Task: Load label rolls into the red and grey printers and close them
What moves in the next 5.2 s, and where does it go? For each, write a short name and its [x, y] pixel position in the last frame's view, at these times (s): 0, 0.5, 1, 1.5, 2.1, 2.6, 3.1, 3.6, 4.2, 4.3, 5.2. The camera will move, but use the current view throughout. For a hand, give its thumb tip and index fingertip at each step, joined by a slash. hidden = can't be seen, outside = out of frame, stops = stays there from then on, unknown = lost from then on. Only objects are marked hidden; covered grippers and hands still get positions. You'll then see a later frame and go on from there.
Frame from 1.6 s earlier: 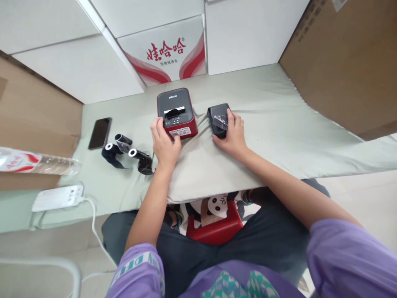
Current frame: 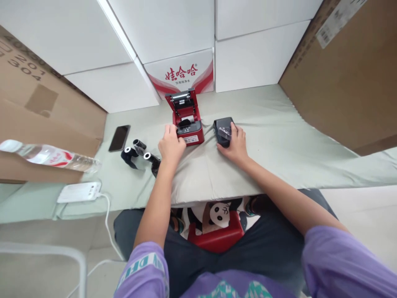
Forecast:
white label roll with dark tail: [185, 122] [188, 119] [187, 120] [150, 108] [149, 139] stops
label roll with black tail: [129, 154] [129, 154] [129, 154] [129, 154] [129, 154] [130, 155] [131, 155] [134, 94] [190, 119] [192, 117] [193, 121]
left hand: [179, 139]/[179, 129] [181, 119]/[187, 117] [180, 119]/[186, 118] [148, 110]/[145, 103] [151, 138]/[146, 134] [151, 133]/[144, 132] [131, 156]/[130, 150] [122, 96]/[129, 100] [183, 121]/[184, 116] [183, 122]/[184, 117] [182, 123]/[186, 120]

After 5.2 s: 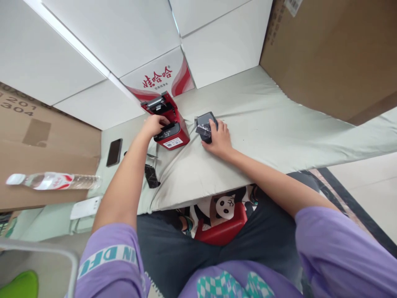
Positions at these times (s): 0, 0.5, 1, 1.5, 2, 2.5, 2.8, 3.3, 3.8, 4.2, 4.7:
label roll with black tail: [166, 126] [167, 128] [158, 127] [151, 130] [151, 129] hidden hidden hidden hidden hidden hidden
left hand: [165, 128]/[169, 124] [163, 127]/[164, 129] [175, 137]/[180, 135] [172, 141]/[176, 140] [173, 141]/[176, 142] [158, 143]/[157, 135] [154, 130]/[159, 129] [156, 128]/[157, 129] [151, 131]/[156, 132] [165, 137]/[166, 135] [198, 136]/[199, 134]
right hand: [204, 142]/[209, 120] [204, 142]/[210, 120] [200, 148]/[198, 123] [159, 103]/[159, 91] [166, 101]/[169, 100] [178, 121]/[180, 109] [177, 120]/[176, 112] [177, 119]/[175, 114] [182, 120]/[179, 117] [199, 154]/[195, 143] [207, 144]/[215, 120]

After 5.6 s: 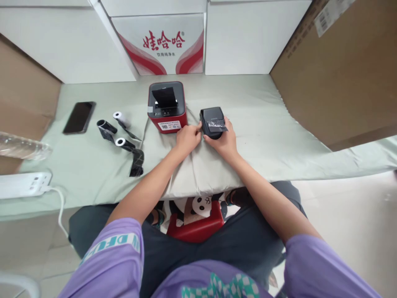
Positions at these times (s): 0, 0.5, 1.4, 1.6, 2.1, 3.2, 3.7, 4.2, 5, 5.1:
label roll with scuffed dark tail: hidden hidden hidden hidden [215, 115] [217, 109] [139, 72] [140, 110] stops

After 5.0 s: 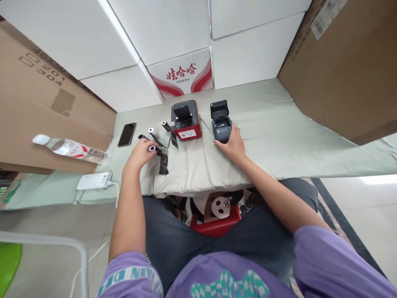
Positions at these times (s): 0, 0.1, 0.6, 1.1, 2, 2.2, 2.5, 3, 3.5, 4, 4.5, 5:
label roll with black tail: [156, 150] [158, 149] [218, 116] [212, 111] [215, 114] [217, 116] [223, 118] [224, 119] [224, 119] [222, 122] [223, 122] hidden
left hand: [156, 152]/[158, 147] [156, 149]/[157, 144] [212, 110]/[211, 106] [213, 122]/[214, 117] [212, 113]/[216, 109] [222, 118]/[214, 111] [223, 123]/[221, 115] [219, 121]/[218, 115] [220, 121]/[218, 117] [217, 122]/[219, 123] [220, 120]/[221, 124] [213, 111]/[218, 113]

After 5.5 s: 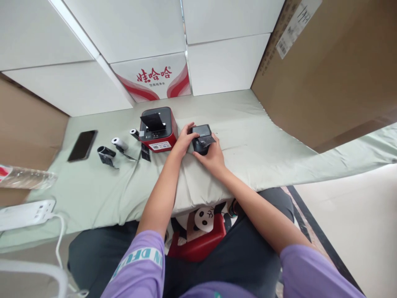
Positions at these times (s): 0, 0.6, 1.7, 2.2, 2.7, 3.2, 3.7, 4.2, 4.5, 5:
left hand: [197, 136]/[196, 123] [197, 136]/[196, 126] [197, 138]/[196, 126] [198, 137]/[197, 125] [194, 141]/[196, 124] [194, 139]/[196, 123] [133, 126]/[128, 125] [143, 135]/[137, 134] stops
right hand: [194, 153]/[208, 132] [214, 136]/[211, 132] [212, 135]/[213, 134] [212, 141]/[212, 133] [210, 143]/[212, 133] stops

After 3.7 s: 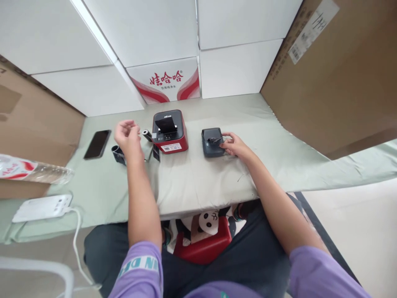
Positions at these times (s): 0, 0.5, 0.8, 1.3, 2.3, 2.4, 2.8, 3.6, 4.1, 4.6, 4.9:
label roll with black tail: hidden hidden hidden hidden [171, 129] [172, 128] [164, 119] [97, 158] [94, 166] stops
label roll with scuffed dark tail: [148, 135] [148, 135] [148, 135] [148, 135] [148, 135] [148, 135] [148, 135] [148, 135] [148, 135] [140, 127] [129, 124]
left hand: [147, 128]/[143, 127] [156, 137]/[150, 136] [156, 138]/[150, 134] [156, 138]/[150, 135] [162, 126]/[166, 124] [166, 130]/[172, 128] [162, 124]/[164, 120] [98, 159]/[99, 154] [116, 144]/[112, 142] [136, 135]/[135, 125] [127, 121]/[120, 118]

